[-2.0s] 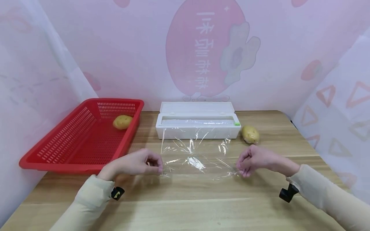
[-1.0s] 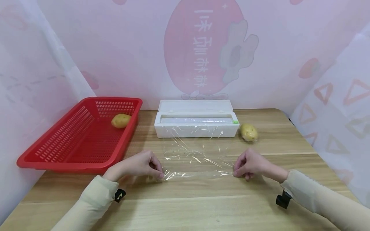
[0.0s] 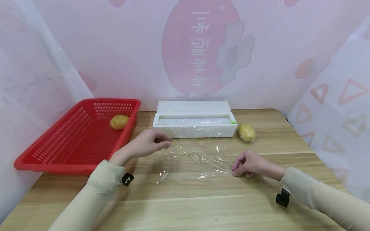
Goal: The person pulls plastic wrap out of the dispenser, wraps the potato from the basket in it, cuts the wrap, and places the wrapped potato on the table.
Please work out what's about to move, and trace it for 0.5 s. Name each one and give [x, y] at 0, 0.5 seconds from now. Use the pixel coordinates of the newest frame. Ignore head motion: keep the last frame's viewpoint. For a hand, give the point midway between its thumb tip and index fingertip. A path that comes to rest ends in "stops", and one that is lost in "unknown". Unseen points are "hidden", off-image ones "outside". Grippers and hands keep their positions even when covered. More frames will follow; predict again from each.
left hand: [165, 143] [156, 95]

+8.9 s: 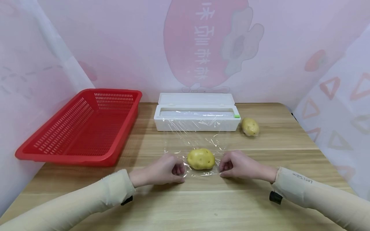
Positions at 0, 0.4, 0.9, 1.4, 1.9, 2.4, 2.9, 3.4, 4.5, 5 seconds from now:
yellow potato: [201, 159] [201, 159] [201, 159] [201, 159] [199, 155] [200, 153] [199, 153] [199, 151] [198, 145] [198, 139]
clear plastic wrap sheet: [198, 145] [198, 145] [198, 145] [197, 145] [197, 141] [198, 138] [197, 138] [197, 136] [197, 132] [198, 132]
left hand: [177, 176] [175, 175] [177, 176] [177, 175] [176, 164] [178, 152] [179, 147] [184, 144] [189, 140] [187, 138]
right hand: [213, 173] [215, 172] [212, 172] [213, 172] [213, 166] [212, 153] [211, 149] [205, 149] [197, 147] [196, 141]

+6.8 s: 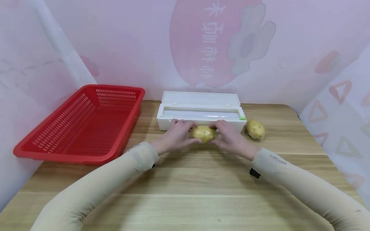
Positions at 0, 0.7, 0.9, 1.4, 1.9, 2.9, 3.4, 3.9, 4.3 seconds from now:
right hand: [202, 135] [203, 131] [203, 131] [203, 130] [203, 130] [203, 134] [212, 128] [227, 117] [227, 118]

